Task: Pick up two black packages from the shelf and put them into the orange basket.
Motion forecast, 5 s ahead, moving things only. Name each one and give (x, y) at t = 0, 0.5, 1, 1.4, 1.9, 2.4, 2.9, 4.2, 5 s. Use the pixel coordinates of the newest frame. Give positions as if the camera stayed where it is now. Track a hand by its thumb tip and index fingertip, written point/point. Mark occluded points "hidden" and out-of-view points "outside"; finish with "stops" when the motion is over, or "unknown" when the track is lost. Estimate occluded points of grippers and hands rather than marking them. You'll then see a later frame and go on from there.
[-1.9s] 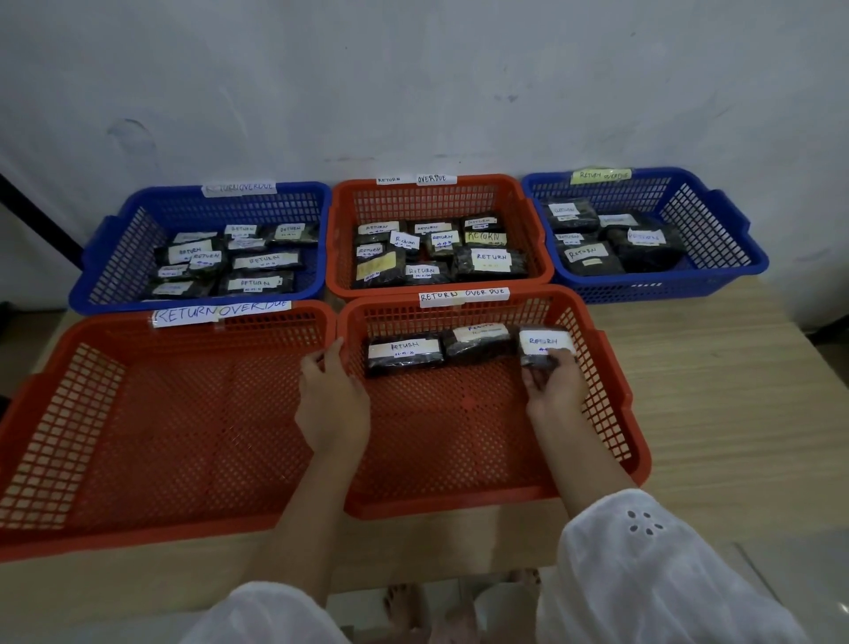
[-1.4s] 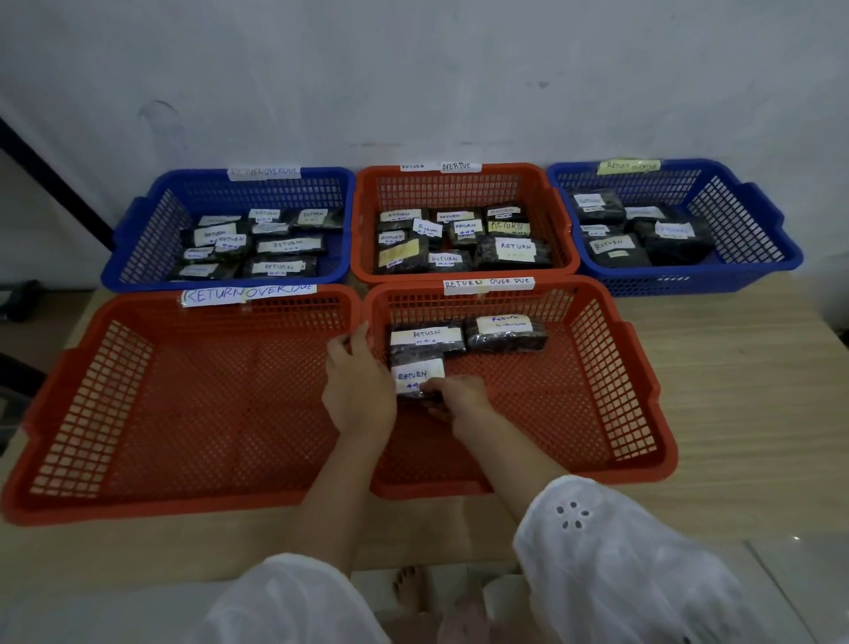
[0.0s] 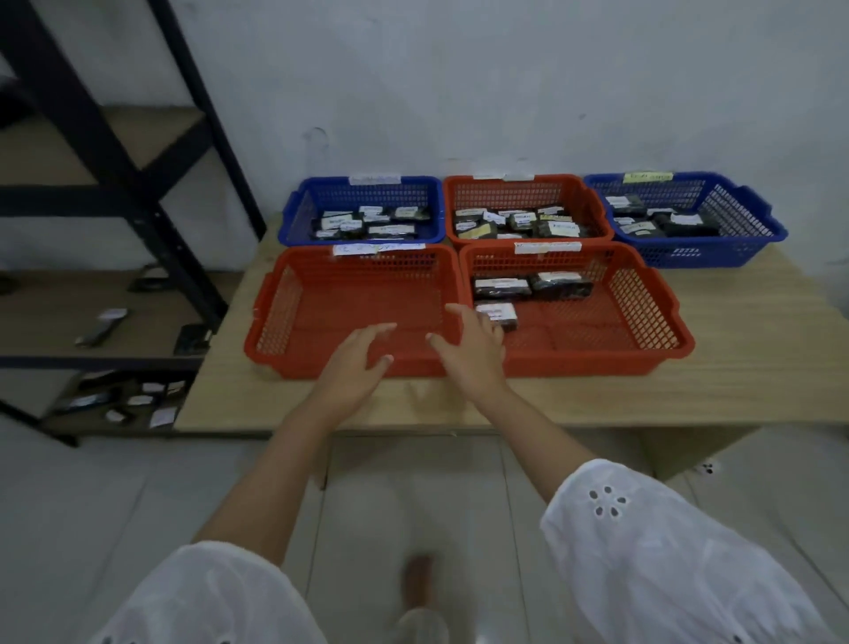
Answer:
narrow shiny black package: (102, 327) (102, 327) (102, 327) (102, 327) (102, 327) (102, 327) (102, 327) (115, 320) outside
left hand: (389, 356)/(394, 323) (31, 404)/(47, 370) outside outside outside outside outside outside outside
right hand: (429, 332)/(445, 305) (115, 369)/(137, 335) outside outside outside outside/(19, 282) outside/(18, 283) (85, 342)/(121, 331) outside

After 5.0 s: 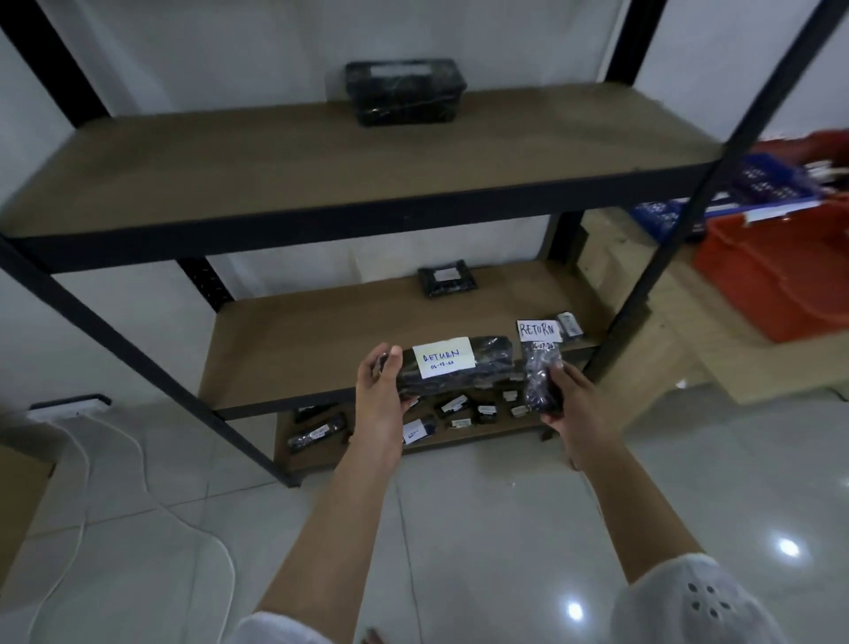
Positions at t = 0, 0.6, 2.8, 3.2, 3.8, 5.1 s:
long black package with cream label: (448, 364) (846, 345) outside outside outside outside
narrow shiny black package: (540, 364) outside outside outside outside outside
left hand: (399, 351)/(394, 346) (766, 324)/(734, 319) outside outside outside outside
right hand: (549, 365)/(540, 361) outside outside outside outside outside

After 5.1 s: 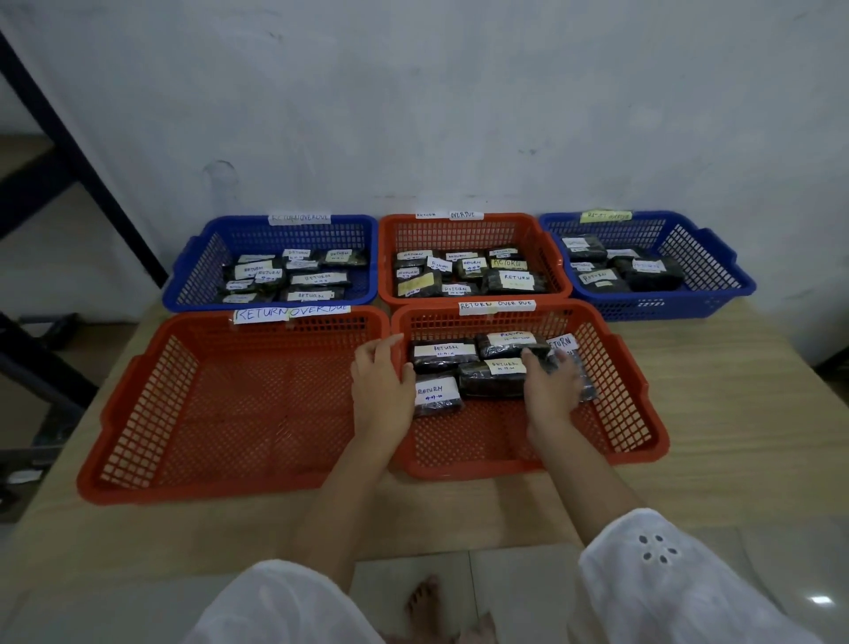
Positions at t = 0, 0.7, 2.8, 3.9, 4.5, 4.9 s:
flat rectangular black package: hidden outside (31, 427) (112, 505) (111, 506) (47, 519)
slim black package with green writing: hidden hidden hidden (105, 498) (105, 502) (22, 515)
left hand: (406, 359)/(399, 330) (128, 510)/(141, 464) outside (87, 491)/(101, 480) (98, 510)/(103, 494) (12, 525)/(27, 504)
right hand: (526, 348)/(556, 349) (220, 479)/(259, 431) (55, 435)/(88, 444) (141, 507)/(152, 499) (141, 508)/(147, 499) (77, 528)/(97, 515)

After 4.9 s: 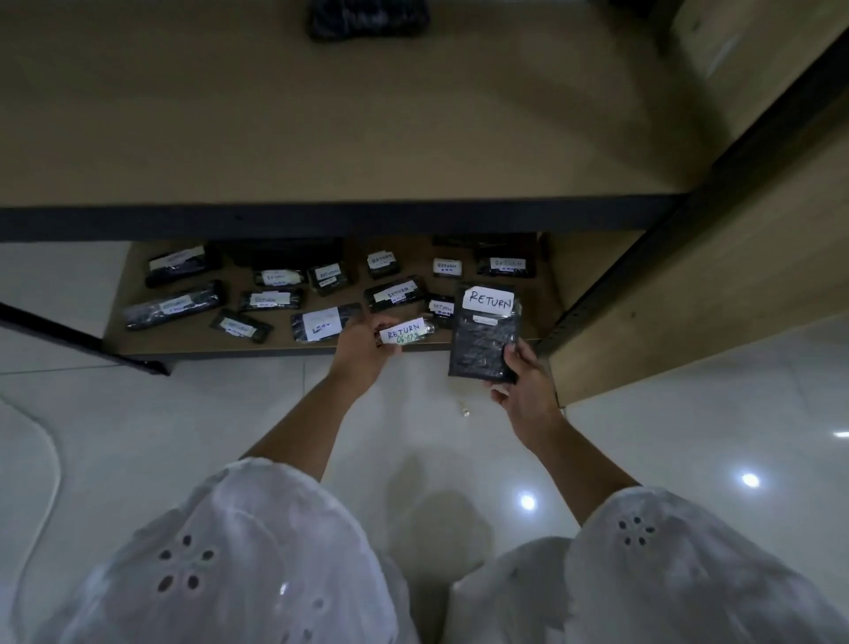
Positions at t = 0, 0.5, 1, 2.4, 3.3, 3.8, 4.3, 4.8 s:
flat rectangular black package: (486, 333) (734, 253) hidden outside outside outside outside outside
slim black package with green writing: (405, 332) (460, 198) hidden hidden outside outside outside outside
left hand: (397, 346)/(397, 319) (431, 265)/(445, 167) unknown
right hand: (502, 349)/(502, 334) outside/(793, 253) unknown

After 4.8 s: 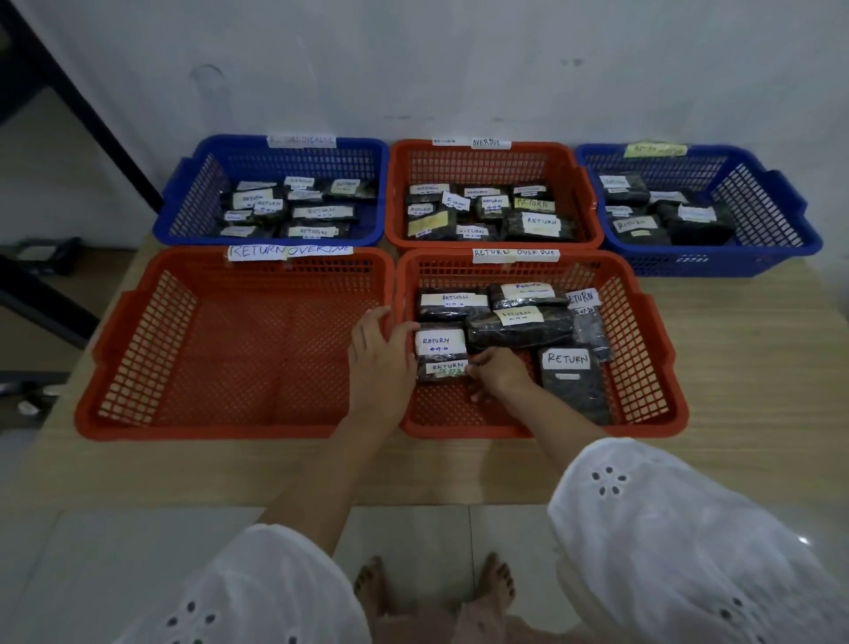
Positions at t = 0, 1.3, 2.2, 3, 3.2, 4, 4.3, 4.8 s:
slim black package with green writing: (446, 369) (334, 476) hidden hidden hidden hidden hidden hidden
left hand: (403, 349)/(408, 320) outside outside outside outside (73, 408)/(72, 399) (91, 412)/(73, 403) (71, 412)/(73, 394)
right hand: (465, 368)/(468, 367) (34, 469)/(65, 419) outside outside (20, 426)/(44, 413) (107, 403)/(116, 395) (116, 402)/(123, 394) (133, 393)/(138, 383)

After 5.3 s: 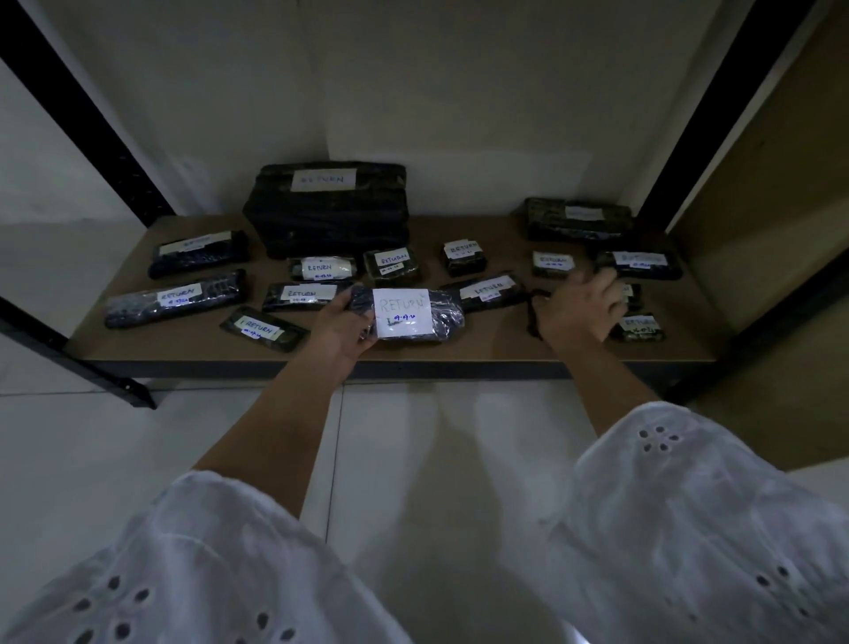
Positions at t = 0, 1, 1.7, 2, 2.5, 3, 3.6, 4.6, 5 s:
small square black package: (544, 315) outside hidden hidden hidden hidden hidden hidden hidden
left hand: (369, 316)/(367, 289) (367, 173)/(345, 114) unknown
right hand: (539, 296)/(582, 275) outside unknown

